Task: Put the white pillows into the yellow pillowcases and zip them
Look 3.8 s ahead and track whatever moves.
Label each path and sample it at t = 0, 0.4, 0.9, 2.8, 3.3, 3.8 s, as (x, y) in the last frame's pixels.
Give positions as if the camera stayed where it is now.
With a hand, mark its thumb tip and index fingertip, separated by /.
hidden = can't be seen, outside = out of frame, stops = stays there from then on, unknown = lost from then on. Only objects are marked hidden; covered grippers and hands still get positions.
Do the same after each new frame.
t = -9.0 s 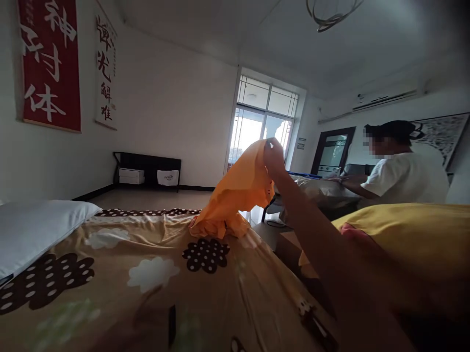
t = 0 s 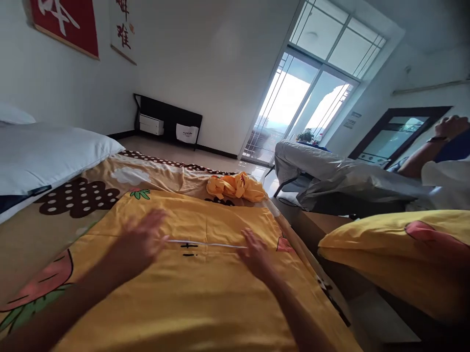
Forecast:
yellow pillowcase with carrot print: (191, 276) (191, 276) (191, 276) (191, 276) (191, 276) (196, 251)
left hand: (170, 236)/(178, 218) (152, 213)/(155, 210) (133, 201)/(130, 200) unknown
right hand: (239, 250)/(242, 235) (230, 219)/(232, 212) (248, 213)/(248, 211) (269, 230)/(267, 222) (262, 260)/(252, 245) (209, 249)/(201, 247)

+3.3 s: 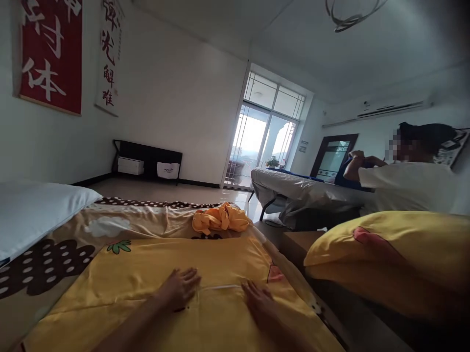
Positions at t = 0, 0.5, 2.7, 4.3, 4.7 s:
yellow pillowcase with carrot print: (192, 306) (189, 303) hidden outside outside
white pillow with dark label: (31, 215) (31, 215) hidden hidden (253, 265)
right hand: (259, 296)/(246, 280) (202, 297)/(193, 297) unknown

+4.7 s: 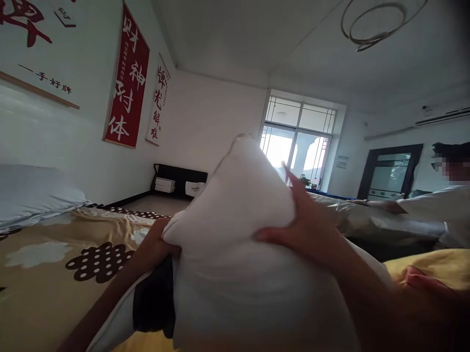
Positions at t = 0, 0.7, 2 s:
white pillow with dark label: (253, 274) (277, 279) (256, 279)
right hand: (256, 227)/(277, 181) (248, 202)/(240, 205) (158, 272)/(181, 238)

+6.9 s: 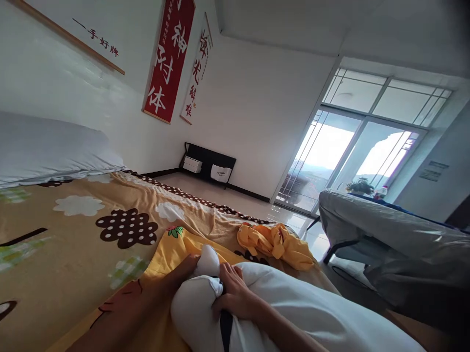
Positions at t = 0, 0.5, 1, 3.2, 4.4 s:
yellow pillowcase with carrot print: (158, 303) (157, 321) (153, 330) (166, 339) outside
white pillow with dark label: (294, 313) (299, 323) (302, 328) hidden outside
left hand: (206, 256)/(205, 268) (205, 264)/(212, 262) (202, 261)/(209, 258) outside (246, 350)/outside
right hand: (210, 308)/(211, 275) (208, 310)/(207, 298) (202, 320)/(194, 269) unknown

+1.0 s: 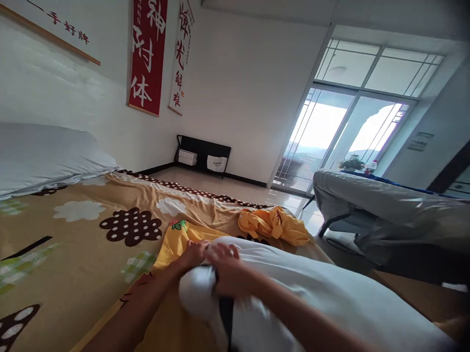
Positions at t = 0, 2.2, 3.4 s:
yellow pillowcase with carrot print: (170, 313) (183, 318) outside
white pillow with dark label: (301, 295) hidden outside
left hand: (208, 249)/(214, 246) (220, 342)/(214, 335) (254, 319)/(244, 325)

